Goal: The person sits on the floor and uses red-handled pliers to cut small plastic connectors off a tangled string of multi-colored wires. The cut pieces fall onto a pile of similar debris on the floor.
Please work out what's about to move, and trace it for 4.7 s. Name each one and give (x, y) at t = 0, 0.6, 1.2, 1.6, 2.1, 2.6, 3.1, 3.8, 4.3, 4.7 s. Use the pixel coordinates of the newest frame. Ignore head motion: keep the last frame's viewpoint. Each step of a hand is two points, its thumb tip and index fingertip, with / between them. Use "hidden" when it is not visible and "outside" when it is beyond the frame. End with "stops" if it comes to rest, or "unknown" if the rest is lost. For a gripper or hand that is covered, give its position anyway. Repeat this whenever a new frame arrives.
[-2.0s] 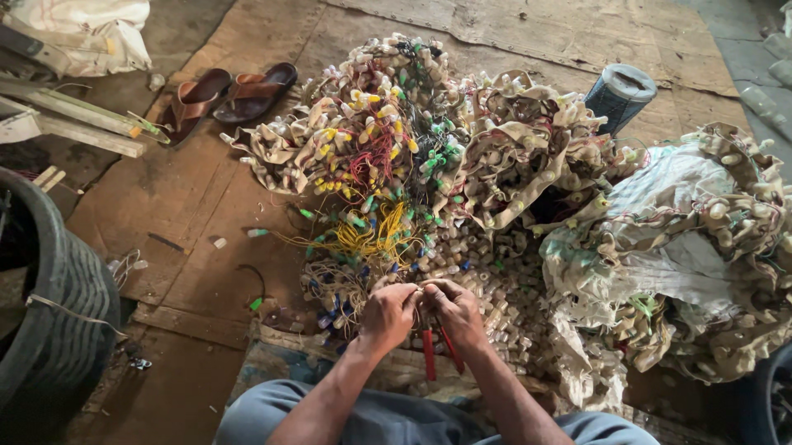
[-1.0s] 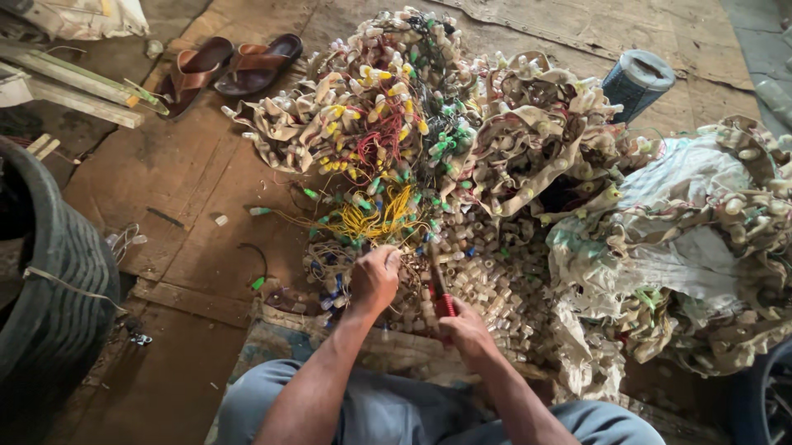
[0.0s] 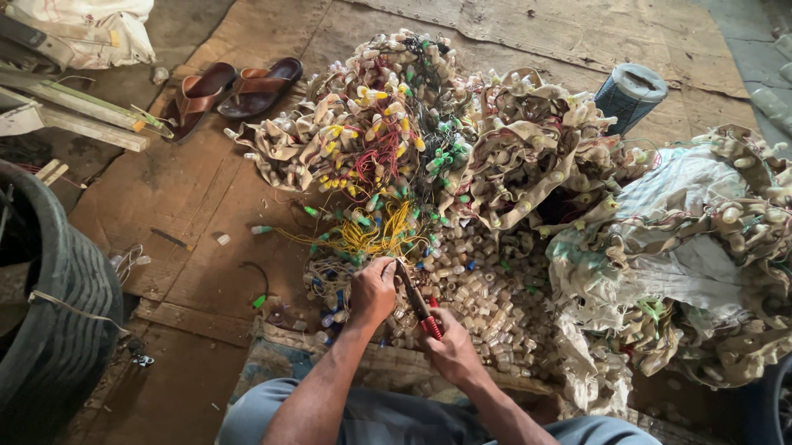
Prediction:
red-handled pliers: (420, 305) (445, 301) (452, 325) stops
tangled beige wire string with blue connectors: (342, 292) (354, 298) (375, 305) (357, 300) (358, 298) (356, 303) (351, 300) (352, 296) stops
left hand: (392, 261)/(393, 258) (389, 259)/(388, 247) (386, 268)/(388, 258) (431, 309)/(434, 293) (429, 300)/(428, 292) (427, 298)/(426, 298) (426, 289)/(422, 296) (422, 286)/(414, 300) (422, 286)/(418, 301) (419, 295)/(424, 288)
right hand: (423, 337)/(419, 325) (441, 321)/(439, 327) (393, 380)/(385, 365) (458, 283)/(441, 287) (441, 289)/(431, 298) (441, 293)/(435, 289) (439, 287)/(431, 296) (440, 301)/(438, 286) (458, 290)/(458, 271) (440, 298)/(438, 284)

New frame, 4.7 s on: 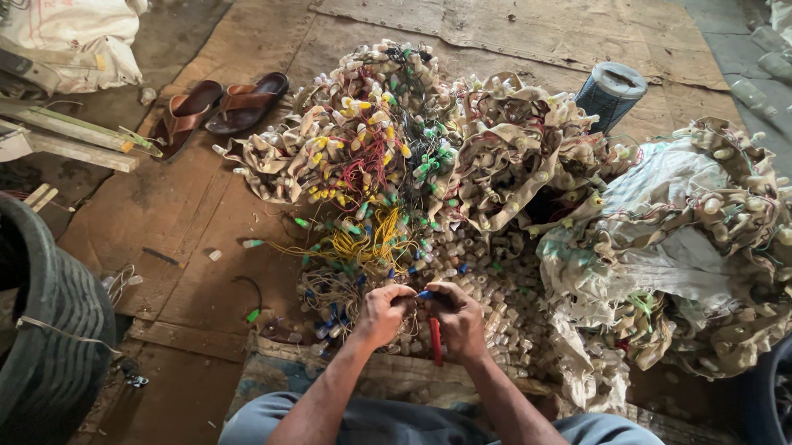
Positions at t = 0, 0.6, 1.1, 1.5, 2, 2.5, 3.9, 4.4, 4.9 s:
red-handled pliers: (436, 326) (436, 326) (436, 326) (436, 327) (424, 306) (398, 316) (405, 312) (420, 313) (403, 319)
left hand: (410, 303)/(415, 295) (417, 303)/(417, 298) (419, 303)/(415, 298) (400, 288)/(398, 284) (383, 275)/(381, 276) (370, 270)/(370, 268) (372, 276)/(379, 267) (371, 273)/(373, 266) (359, 278)/(371, 260)
right hand: (431, 305)/(428, 291) (419, 311)/(422, 303) (434, 292)/(427, 298) (436, 330)/(454, 314) (423, 330)/(423, 323) (411, 355)/(410, 342) (404, 333)/(412, 349) (417, 323)/(416, 333) (411, 346)/(403, 323)

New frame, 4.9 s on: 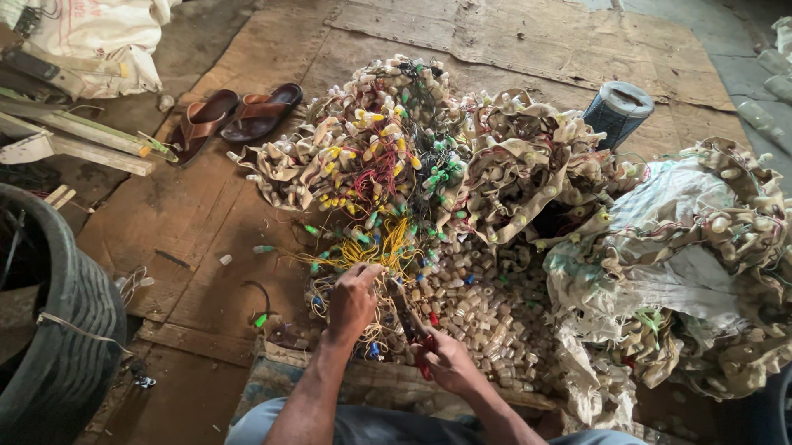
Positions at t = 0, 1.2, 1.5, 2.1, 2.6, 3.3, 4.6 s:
red-handled pliers: (412, 326) (432, 319) (444, 322) (442, 322) (442, 343) stops
tangled beige wire string with blue connectors: (351, 318) (348, 315) (363, 324) (348, 311) (363, 317) (365, 307) (356, 313)
left hand: (368, 285)/(381, 267) (383, 284)/(388, 280) (378, 279)/(376, 263) (415, 328)/(414, 309) (372, 291)/(375, 277) (396, 328)/(405, 325) (413, 313)/(416, 302)
right hand: (418, 354)/(410, 331) (425, 328)/(423, 339) (435, 318)/(435, 337) (444, 327)/(448, 337) (430, 317)/(434, 304) (437, 301)/(430, 299) (427, 310)/(421, 306)

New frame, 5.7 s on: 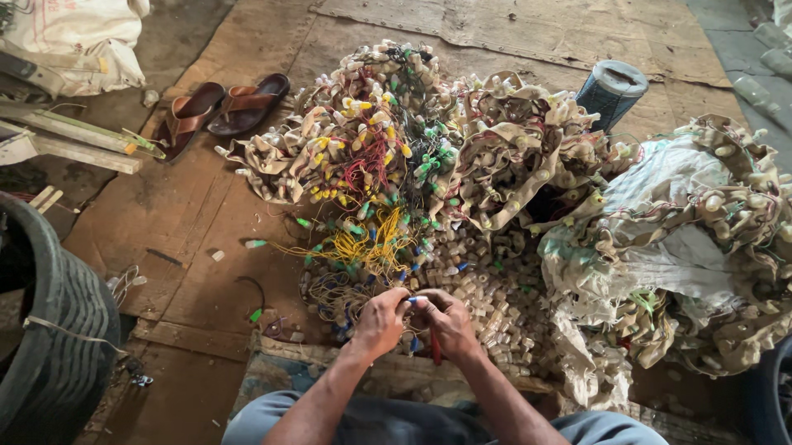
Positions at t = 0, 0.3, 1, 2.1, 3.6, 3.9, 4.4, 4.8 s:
left hand: (407, 302)/(408, 297) (407, 303)/(407, 303) (402, 308)/(410, 299) (401, 312)/(405, 306) (398, 282)/(394, 280) (396, 284)/(394, 284) (410, 291)/(404, 290) (401, 293)/(402, 290)
right hand: (421, 300)/(415, 300) (427, 309)/(420, 295) (425, 305)/(426, 287) (422, 298)/(416, 309) (405, 323)/(402, 341) (402, 332)/(409, 347) (423, 320)/(416, 321) (455, 324)/(461, 309)

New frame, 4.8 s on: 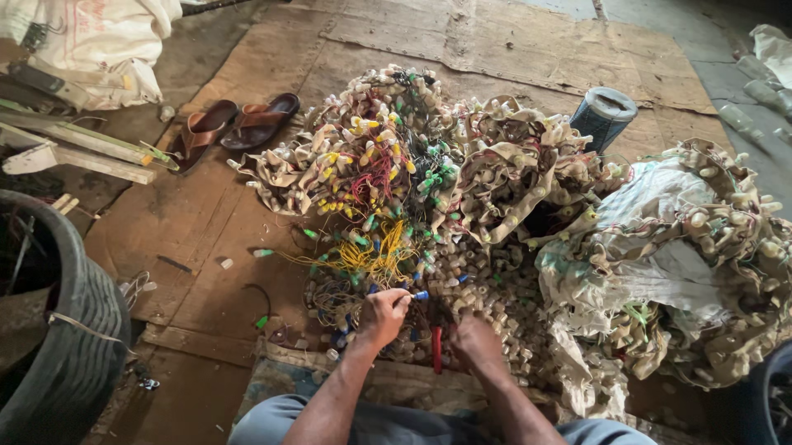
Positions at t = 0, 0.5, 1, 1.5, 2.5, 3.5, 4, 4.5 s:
red-handled pliers: (439, 330) (445, 313) (419, 326) (420, 326) (440, 322) (446, 336) stops
left hand: (407, 297)/(408, 295) (395, 285)/(394, 282) (391, 284)/(388, 278) (389, 288)/(391, 282) (390, 284)/(390, 279) (409, 278)/(405, 277) (406, 303)/(402, 296) (416, 301)/(414, 294)
right hand: (459, 330)/(464, 315) (440, 335)/(438, 325) (426, 360)/(418, 342) (431, 362)/(421, 343) (429, 320)/(435, 337) (445, 322)/(454, 316) (437, 293)/(428, 299) (429, 305)/(428, 291)

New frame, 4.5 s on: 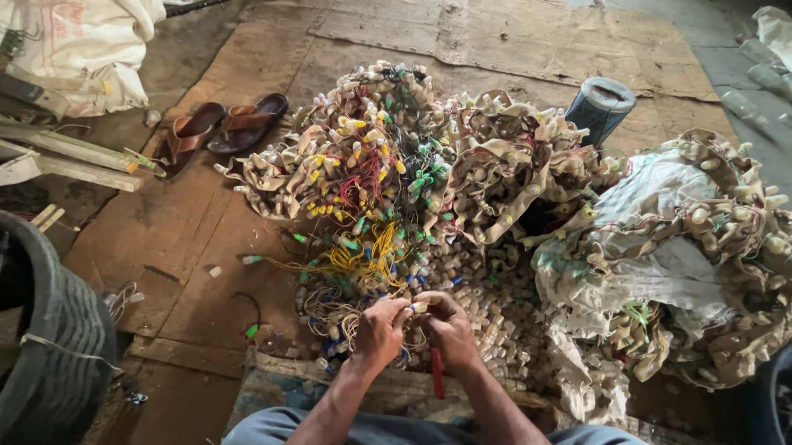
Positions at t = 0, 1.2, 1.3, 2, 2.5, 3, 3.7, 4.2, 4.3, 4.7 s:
red-handled pliers: (436, 354) (436, 354) (436, 354) (436, 354) (435, 339) (424, 339) (400, 345) (409, 344) stops
left hand: (408, 308)/(406, 300) (408, 315)/(411, 292) (408, 315)/(415, 298) (407, 298)/(405, 293) (397, 294)/(396, 288) (396, 296)/(393, 291) (387, 289)/(385, 282) (390, 299)/(392, 290) stops
right hand: (420, 312)/(419, 297) (421, 317)/(418, 302) (419, 314)/(418, 303) (444, 316)/(444, 304) (442, 344)/(446, 361) (427, 345)/(427, 360) (409, 381)/(406, 369) (418, 376)/(414, 366) (422, 376)/(417, 366) (419, 363)/(428, 355)

